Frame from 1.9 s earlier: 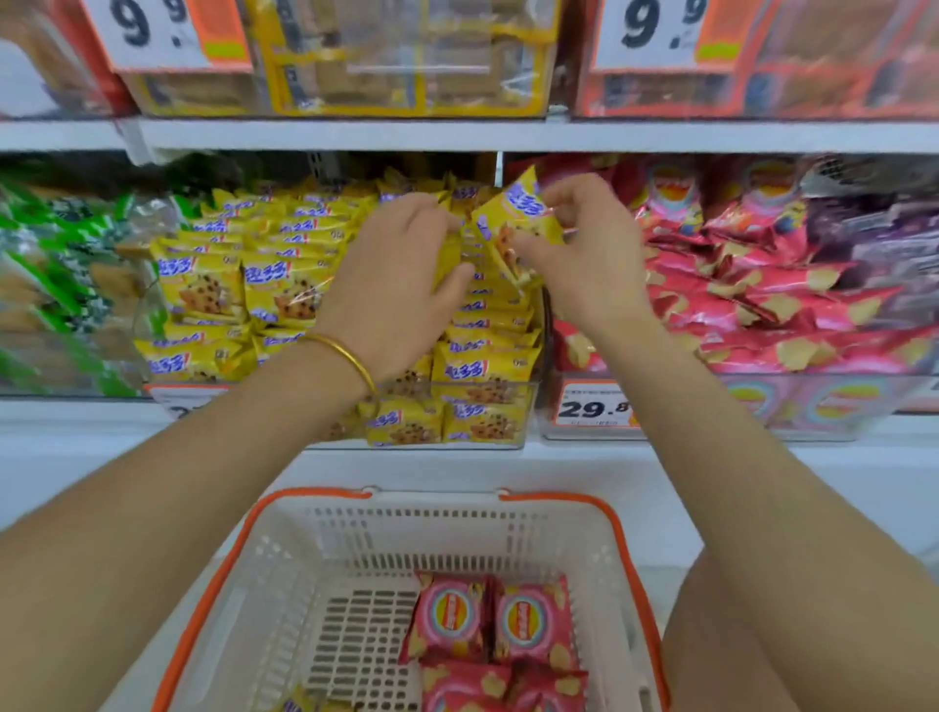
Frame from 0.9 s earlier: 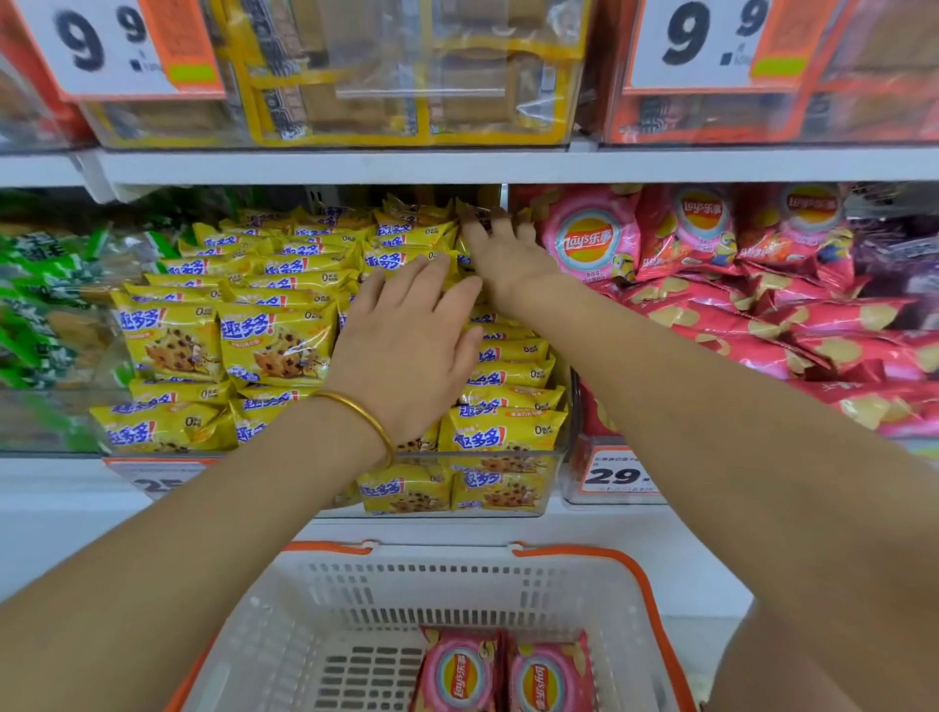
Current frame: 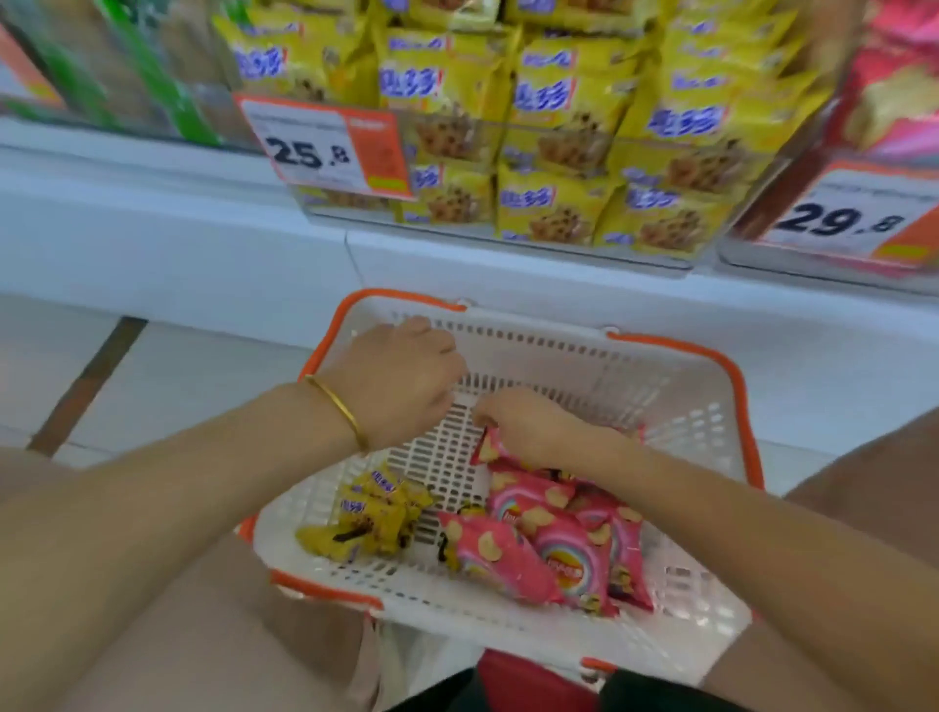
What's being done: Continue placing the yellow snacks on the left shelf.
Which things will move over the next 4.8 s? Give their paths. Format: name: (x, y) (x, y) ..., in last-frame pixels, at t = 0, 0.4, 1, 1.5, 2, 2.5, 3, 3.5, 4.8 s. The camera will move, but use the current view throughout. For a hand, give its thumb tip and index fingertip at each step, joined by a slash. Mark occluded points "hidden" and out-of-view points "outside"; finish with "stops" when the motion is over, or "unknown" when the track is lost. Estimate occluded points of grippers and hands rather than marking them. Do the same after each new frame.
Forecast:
yellow cookie packet: (393, 489) (372, 485) (483, 385) outside outside outside stops
left hand: (455, 384)/(447, 372) (409, 387)/(409, 367) (487, 390)/(483, 354) outside outside outside (519, 335)/(525, 319) (469, 371)/(472, 357) (591, 354)/(581, 350)
right hand: (506, 419)/(478, 426) (367, 490)/(384, 463) (475, 356)/(489, 349) outside outside outside (611, 304)/(574, 289) (479, 457)/(471, 468) (634, 332)/(613, 325)

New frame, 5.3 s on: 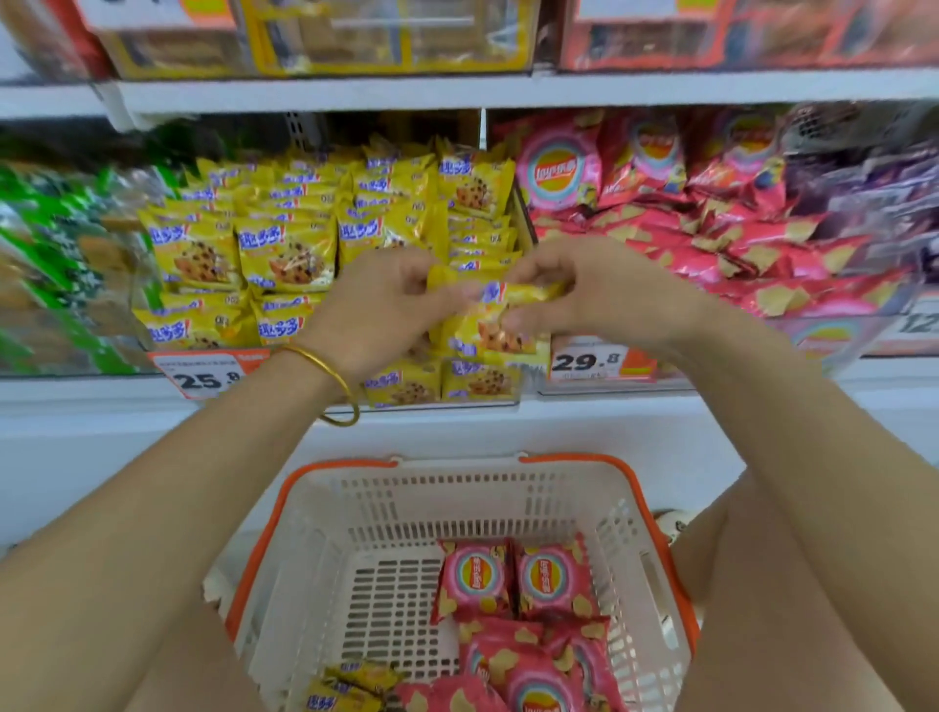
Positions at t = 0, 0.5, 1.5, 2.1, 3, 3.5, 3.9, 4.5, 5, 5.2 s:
yellow cookie packet: (493, 320) (466, 184) (468, 189) (475, 186) (475, 186) (475, 186) (475, 186) hidden hidden hidden
yellow cookie packet: hidden hidden hidden hidden (359, 682) (383, 573) (473, 330) (466, 189) (476, 193) (476, 193)
left hand: (479, 283)/(446, 307) (456, 206)/(445, 191) (426, 202)/(451, 180) (408, 329)/(427, 311) (343, 537)/(345, 531) (377, 542)/(373, 504) (405, 293)/(405, 259) (448, 229)/(440, 216) (434, 253)/(441, 225) (377, 441)/(387, 433)
right hand: (498, 324)/(501, 289) (478, 181)/(483, 153) (476, 182)/(476, 157) (499, 281)/(472, 268) (372, 691)/(368, 677) (399, 575)/(376, 565) (473, 350)/(477, 313) (475, 194)/(478, 153) (519, 196)/(502, 150) (448, 385)/(425, 372)

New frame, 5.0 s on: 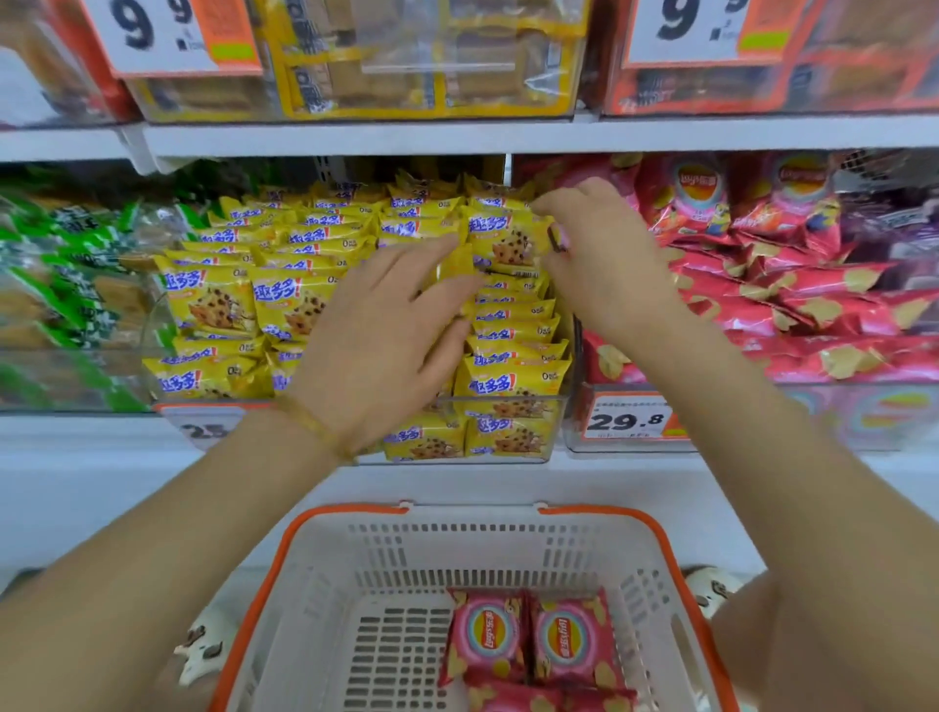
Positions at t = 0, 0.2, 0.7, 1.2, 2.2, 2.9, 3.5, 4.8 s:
yellow cookie packet: outside outside outside (365, 694) (504, 249) (508, 259) hidden (514, 261)
yellow cookie packet: hidden hidden hidden outside outside outside outside (433, 614)
left hand: (463, 313)/(470, 279) (393, 516)/(405, 502) (351, 603)/(355, 586) (366, 653)/(365, 618) (482, 298)/(482, 264) (469, 311)/(466, 283) (323, 614)/(322, 605) (423, 599)/(410, 607)
right hand: (554, 246)/(537, 198) (474, 454)/(449, 438) outside (362, 694)/(374, 679) (510, 242)/(527, 206) (539, 245)/(523, 208) (377, 665)/(370, 661) (477, 535)/(470, 561)

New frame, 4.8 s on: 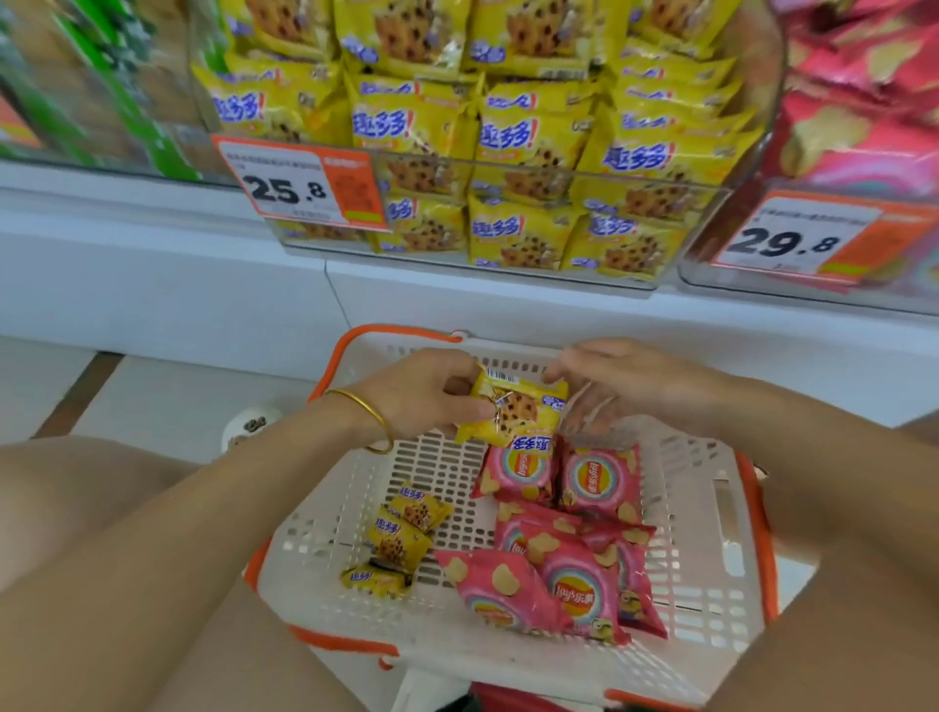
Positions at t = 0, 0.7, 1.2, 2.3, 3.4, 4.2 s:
yellow cookie packet: (515, 413) (578, 367) (701, 180) outside hidden hidden
yellow cookie packet: (396, 542) (396, 542) (396, 542) hidden (374, 495) (792, 5)
left hand: (493, 406)/(481, 409) (555, 352)/(551, 297) (641, 197)/(607, 124) (599, 36)/outside (368, 409)/(380, 387) (568, 43)/outside
right hand: (560, 354)/(544, 380) (562, 357)/(547, 313) (626, 232)/(625, 162) outside (384, 504)/(391, 497) (738, 34)/outside

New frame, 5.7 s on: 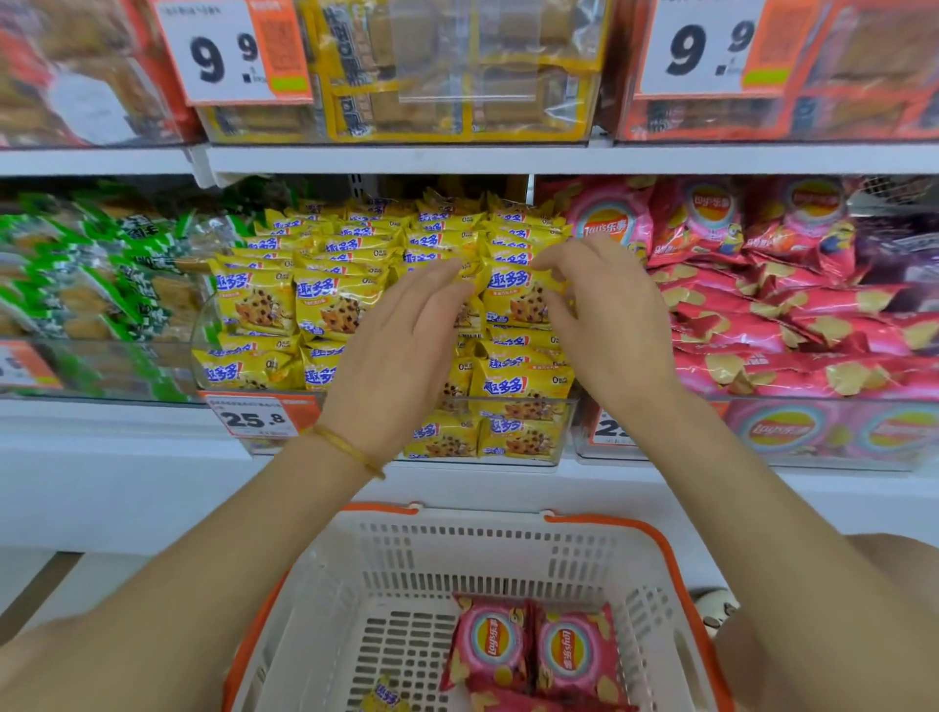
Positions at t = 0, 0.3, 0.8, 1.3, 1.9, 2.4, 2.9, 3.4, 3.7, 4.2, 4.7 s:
yellow cookie packet: (384, 696) (384, 696) (369, 711) (359, 692) (450, 563) (533, 328) (526, 306) (532, 312) stops
yellow cookie packet: outside outside outside outside outside outside outside outside outside outside (364, 679)
left hand: (439, 326)/(458, 287) (366, 562)/(384, 547) (321, 623)/(331, 609) (309, 606)/(314, 603) (447, 525)/(464, 541) (475, 314)/(484, 302) (467, 332)/(464, 268) (436, 388)/(453, 337) (345, 588)/(358, 575) (323, 608)/(331, 592) (343, 614)/(349, 581)
right hand: (558, 289)/(539, 260) (435, 502)/(416, 494) outside/(358, 691) outside/(351, 705) (453, 612)/(406, 584) (532, 340)/(532, 285) (534, 310)/(533, 269) (554, 326)/(547, 297) (412, 568)/(398, 560) outside (372, 689)/(376, 647)

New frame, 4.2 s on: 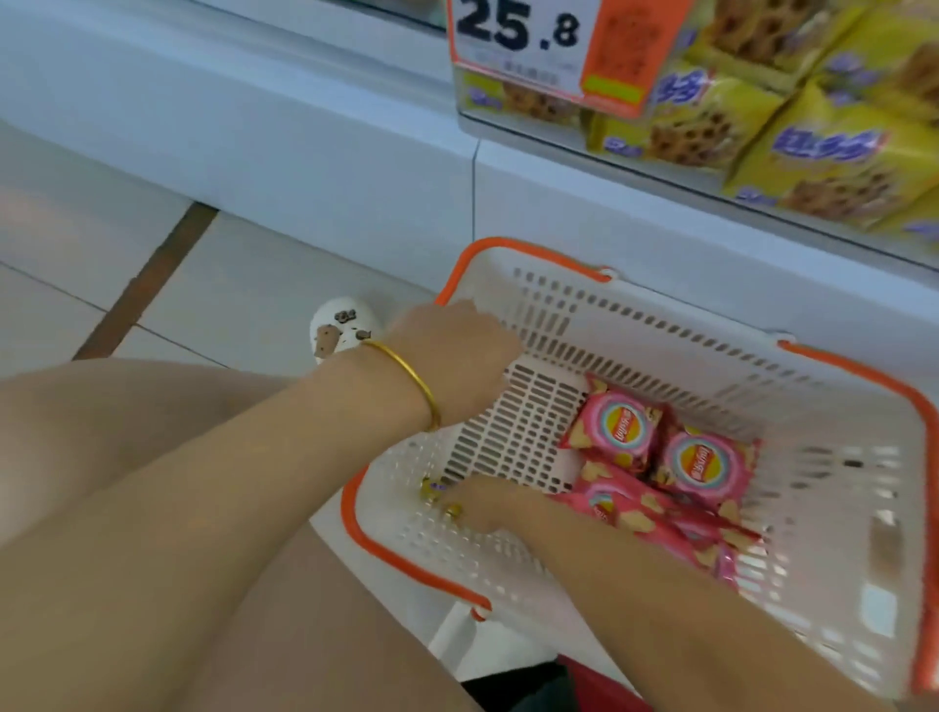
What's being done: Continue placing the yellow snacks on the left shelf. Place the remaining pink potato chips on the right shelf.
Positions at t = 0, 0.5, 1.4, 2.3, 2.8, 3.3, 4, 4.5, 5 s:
yellow cookie packet: (442, 499) (527, 432) outside outside outside stops
pink Lay's chip bag: (663, 574) (663, 574) (663, 574) (663, 574) (663, 574) (692, 590) outside hidden hidden
left hand: (512, 357)/(511, 339) (532, 370)/(533, 334) outside outside (736, 430)/(712, 418) (716, 448)/(709, 431) outside unknown
right hand: (462, 511)/(443, 503) (537, 444)/(544, 407) outside outside (845, 357)/(824, 339) (680, 568)/(687, 526) outside unknown

